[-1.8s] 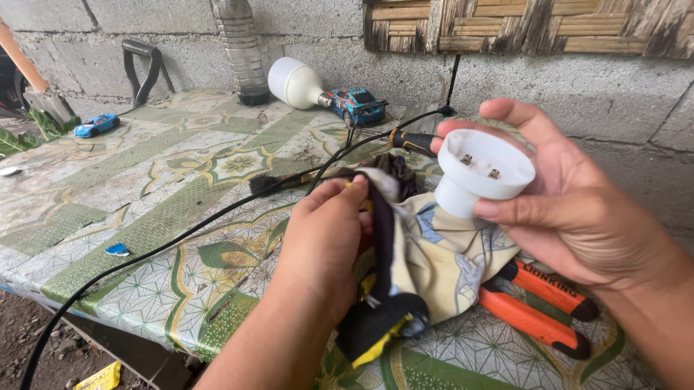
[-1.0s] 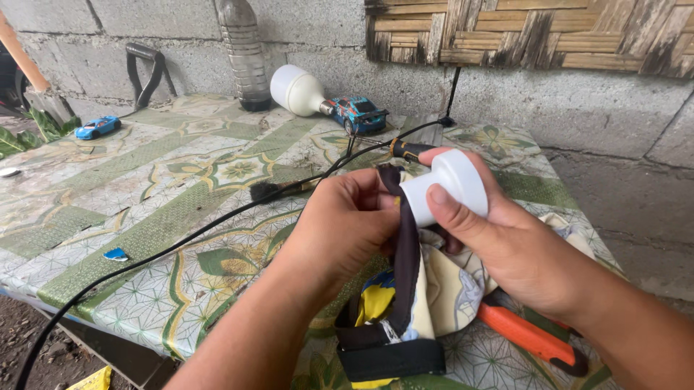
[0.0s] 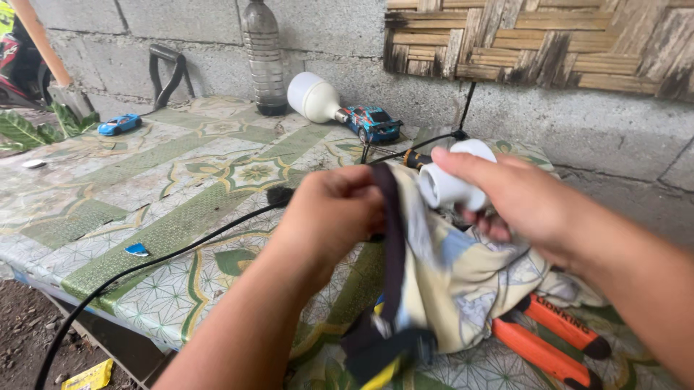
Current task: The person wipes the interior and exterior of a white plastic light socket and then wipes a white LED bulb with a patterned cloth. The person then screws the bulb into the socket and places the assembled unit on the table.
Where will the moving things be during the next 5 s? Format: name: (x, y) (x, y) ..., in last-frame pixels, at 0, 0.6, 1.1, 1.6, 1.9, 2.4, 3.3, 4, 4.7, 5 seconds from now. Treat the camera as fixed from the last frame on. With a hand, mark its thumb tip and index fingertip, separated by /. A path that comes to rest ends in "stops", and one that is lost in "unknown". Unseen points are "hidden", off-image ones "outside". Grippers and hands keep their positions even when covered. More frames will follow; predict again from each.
white plastic light socket: (458, 179) (559, 192) (559, 192) (559, 192) (559, 192) (559, 192) (559, 192) hidden hidden hidden
white LED bulb: (314, 99) (314, 99) (452, 54) outside outside (421, 125) (417, 229) (462, 179) (452, 125) (407, 143)
cream patterned cloth with dark trim: (455, 271) (521, 253) (503, 232) (494, 238) (443, 236) (367, 207) (348, 205) (360, 194) (367, 213) (385, 236)
left hand: (390, 192)/(409, 189) (396, 141)/(428, 137) (410, 169)/(472, 161) (368, 154)/(414, 147) (298, 147)/(333, 143) (393, 115)/(405, 130) (366, 132)/(375, 150) (359, 102)/(396, 110) (324, 155)/(335, 110) (369, 114)/(385, 126)
right hand: (447, 160)/(446, 198) (428, 91)/(431, 97) (467, 106)/(495, 96) (484, 1)/outside outside (430, 56)/(405, 62) (370, 249)/(400, 184) (480, 169)/(436, 159) (408, 191)/(443, 107) (392, 227)/(413, 106)

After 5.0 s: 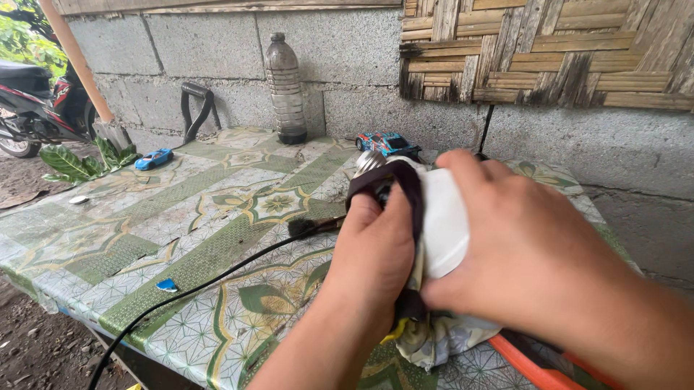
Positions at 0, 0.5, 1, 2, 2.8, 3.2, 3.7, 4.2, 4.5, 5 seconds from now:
white LED bulb: (439, 222) (484, 268) (480, 203) (422, 230) (425, 239) (432, 216) (441, 226) (436, 207) (464, 192) (445, 193)
cream patterned cloth with dark trim: (418, 292) (405, 273) (415, 186) (411, 328) (409, 330) (414, 318) (394, 315) (415, 320) (399, 181) (382, 276)
left hand: (400, 178)/(414, 185) (413, 159)/(448, 177) (439, 188)/(429, 204) (345, 147)/(374, 170) (341, 151)/(374, 175) (329, 157)/(375, 164) (337, 132)/(374, 154) (353, 159)/(407, 163) (427, 174)/(409, 199) (335, 160)/(405, 144)
right hand: (425, 286)/(442, 171) (499, 238)/(439, 211) (453, 233)/(482, 125) (434, 253)/(442, 186) (454, 247)/(437, 204) (427, 288)/(454, 164) (493, 175)/(403, 220) (427, 282)/(477, 159) (445, 248)/(503, 153) (530, 158)/(428, 180)

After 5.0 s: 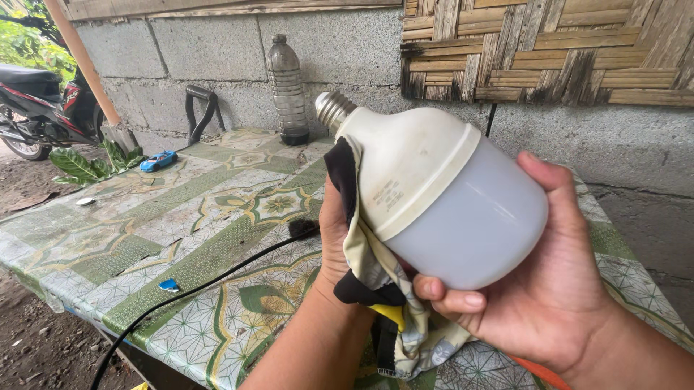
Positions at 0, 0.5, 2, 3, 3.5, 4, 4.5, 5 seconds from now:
white LED bulb: (442, 193) (433, 212) (432, 217) (453, 168) (443, 133) (502, 162) (485, 186) (493, 151)
cream patterned cloth with dark trim: (380, 276) (395, 312) (399, 305) (437, 256) (454, 254) (480, 261) (478, 258) (460, 272)
left hand: (331, 160)/(403, 143) (357, 141)/(394, 153) (340, 143)/(373, 160) (380, 162)/(440, 167) (404, 154)/(435, 179) (486, 194)/(470, 216) (443, 189)/(435, 172) (397, 159)/(459, 154)
right hand: (527, 157)/(425, 179) (419, 286)/(475, 166) (500, 177)/(432, 211) (515, 155)/(451, 170) (492, 206)/(501, 157) (529, 153)/(483, 157) (538, 142)/(478, 155) (472, 189)/(520, 138)

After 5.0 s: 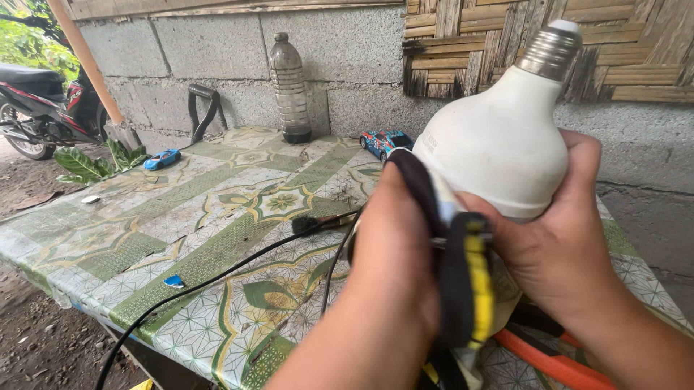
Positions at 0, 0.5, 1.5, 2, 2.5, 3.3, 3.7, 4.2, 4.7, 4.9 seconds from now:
white LED bulb: (493, 152) (470, 202) (367, 182) (391, 198) (391, 208) (409, 228) (441, 248) (433, 264) (458, 272) (464, 280)
cream patterned cloth with dark trim: (461, 271) (431, 295) (432, 304) (455, 292) (466, 306) (471, 322) (514, 298) (503, 298) (530, 304) (537, 320)
left hand: (398, 160)/(460, 155) (402, 207)/(415, 210) (357, 159)/(371, 176) (420, 191)/(411, 182) (442, 231)/(408, 202) (462, 276)/(372, 217) (476, 301)/(413, 216) (465, 326)/(406, 231) (475, 374)/(412, 243) (470, 385)/(408, 217)
right hand: (472, 189)/(520, 139) (499, 152)/(457, 157) (443, 261)/(456, 223) (461, 173)/(458, 166) (439, 207)/(435, 190) (450, 200)/(440, 184) (501, 151)/(460, 185) (489, 154)/(452, 184) (548, 122)/(518, 148) (488, 173)/(495, 211)

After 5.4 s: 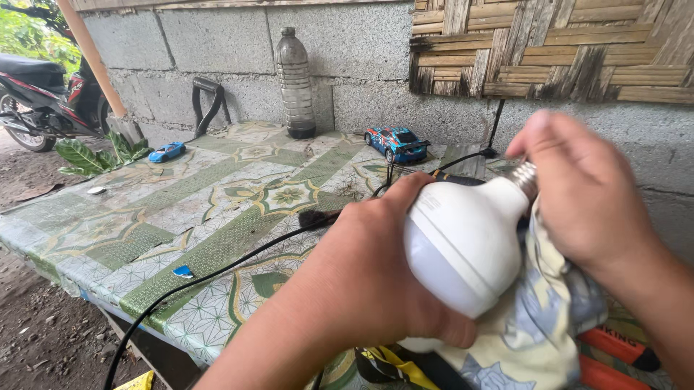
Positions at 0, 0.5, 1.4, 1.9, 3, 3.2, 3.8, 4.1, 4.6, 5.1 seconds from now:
white LED bulb: (461, 247) (436, 253) (434, 246) (409, 276) (400, 221) (398, 233) (414, 212) (401, 229) (383, 205) (335, 194)
cream patterned cloth with dark trim: (537, 314) (511, 307) (522, 314) (512, 324) (504, 312) (494, 314) (511, 319) (495, 312) (503, 304) (519, 299)
left hand: (457, 344)/(424, 185) (426, 339)/(406, 188) (400, 323)/(415, 190) (398, 331)/(425, 244) (395, 181)/(361, 176) (358, 172)/(382, 201) (450, 240)/(367, 142) (362, 166)/(391, 193) (345, 159)/(363, 163) (293, 154)/(316, 159)
right hand: (543, 121)/(515, 161) (482, 186)/(482, 180) (460, 173)/(480, 219) (489, 163)/(489, 188) (486, 149)/(496, 194) (494, 150)/(506, 187) (481, 169)/(466, 208) (521, 138)/(509, 174) (503, 146)/(493, 190) (487, 186)/(495, 218)

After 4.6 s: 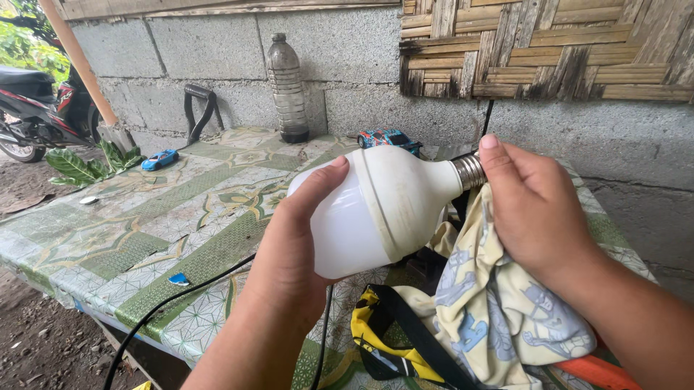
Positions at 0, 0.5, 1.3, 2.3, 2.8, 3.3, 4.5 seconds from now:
white plastic light socket: hidden (427, 223) (452, 192) (464, 193) (462, 196) (468, 194) (457, 199)
white LED bulb: (374, 209) (327, 199) (329, 214) (348, 212) (347, 211) (347, 210) (339, 218)
cream patterned cloth with dark trim: (493, 303) (510, 298) (494, 309) stops
left hand: (335, 165)/(353, 168) (284, 160)/(307, 164) (286, 189)/(285, 183) (324, 193)/(295, 164) (331, 193)/(292, 159) (330, 195)/(290, 159) (312, 201)/(279, 169)
right hand: (490, 148)/(481, 192) (476, 187)/(485, 219) (459, 211)/(442, 190) (476, 221)/(450, 161) (482, 185)/(452, 189) (528, 148)/(449, 188) (484, 211)/(451, 189)

